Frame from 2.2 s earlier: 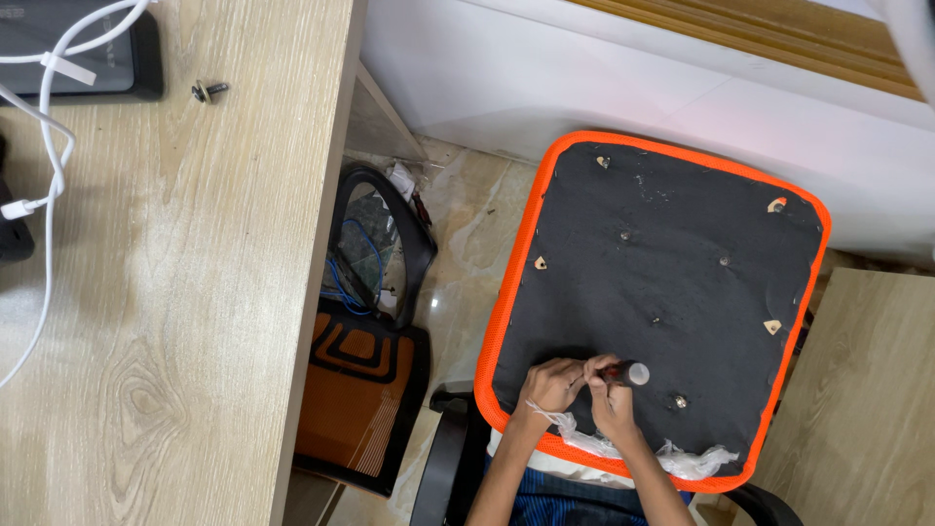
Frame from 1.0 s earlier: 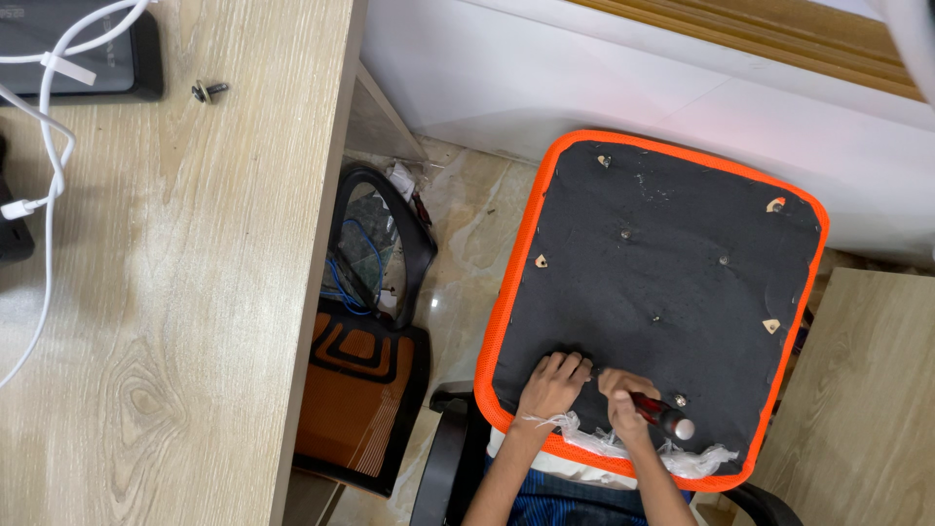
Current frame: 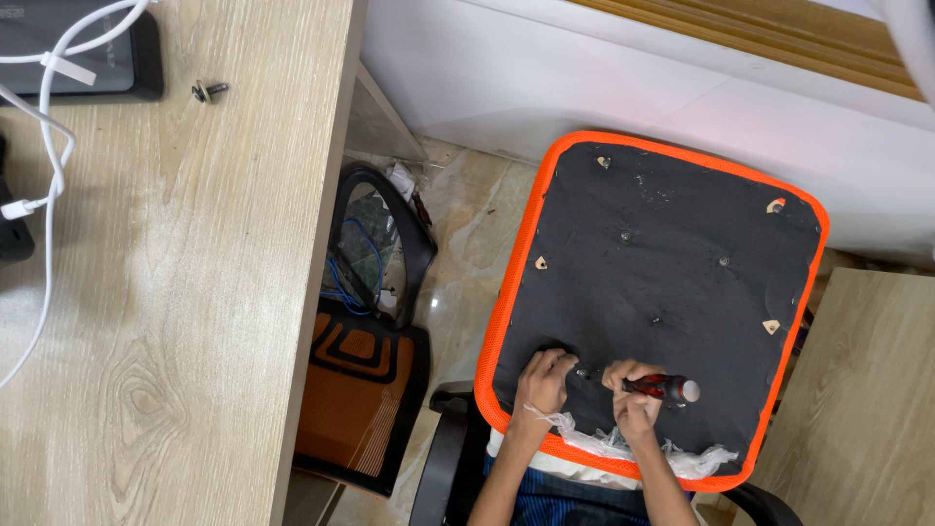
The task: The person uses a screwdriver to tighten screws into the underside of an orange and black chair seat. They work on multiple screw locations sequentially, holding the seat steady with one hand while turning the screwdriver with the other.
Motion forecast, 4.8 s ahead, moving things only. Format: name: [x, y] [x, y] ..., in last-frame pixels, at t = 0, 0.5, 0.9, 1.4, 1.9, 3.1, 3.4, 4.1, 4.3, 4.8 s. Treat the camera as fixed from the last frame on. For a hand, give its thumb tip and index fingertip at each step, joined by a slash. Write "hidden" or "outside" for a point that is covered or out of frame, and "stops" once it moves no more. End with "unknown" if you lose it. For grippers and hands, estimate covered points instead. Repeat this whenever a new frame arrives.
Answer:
red and black screwdriver: [647, 386] [638, 402] [627, 403] [632, 406] [628, 406] [619, 401] [627, 395] [617, 398] stops
left hand: [559, 371]/[572, 355] [567, 371]/[580, 356] [575, 387]/[598, 373] [585, 388]/[603, 376] [589, 391]/[600, 386] [583, 385]/[595, 374] [595, 378]/[592, 374] [582, 381]/[589, 377] [587, 381]/[587, 379] [591, 381]/[589, 377]
right hand: [642, 399]/[631, 375] [624, 413]/[616, 390] [602, 404]/[616, 386] [606, 390]/[611, 397] [597, 391]/[615, 386] [602, 407]/[609, 383] [614, 401]/[620, 370] [587, 400]/[601, 377] [599, 395]/[606, 375] [602, 390]/[601, 378]

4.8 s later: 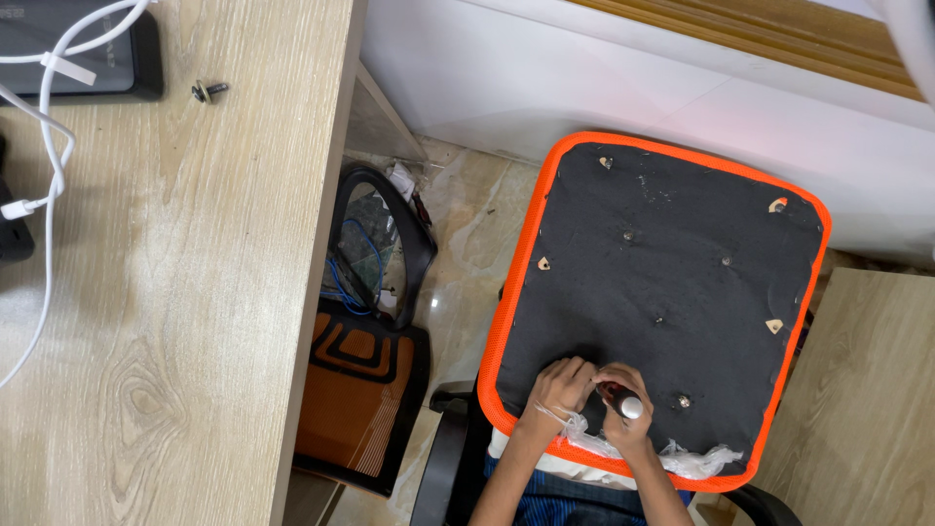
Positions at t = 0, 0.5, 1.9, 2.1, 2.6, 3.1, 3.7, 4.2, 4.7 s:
red and black screwdriver: [617, 396] [624, 397] [622, 396] [621, 397] [632, 396] [627, 400] [640, 397] [624, 396] [629, 396]

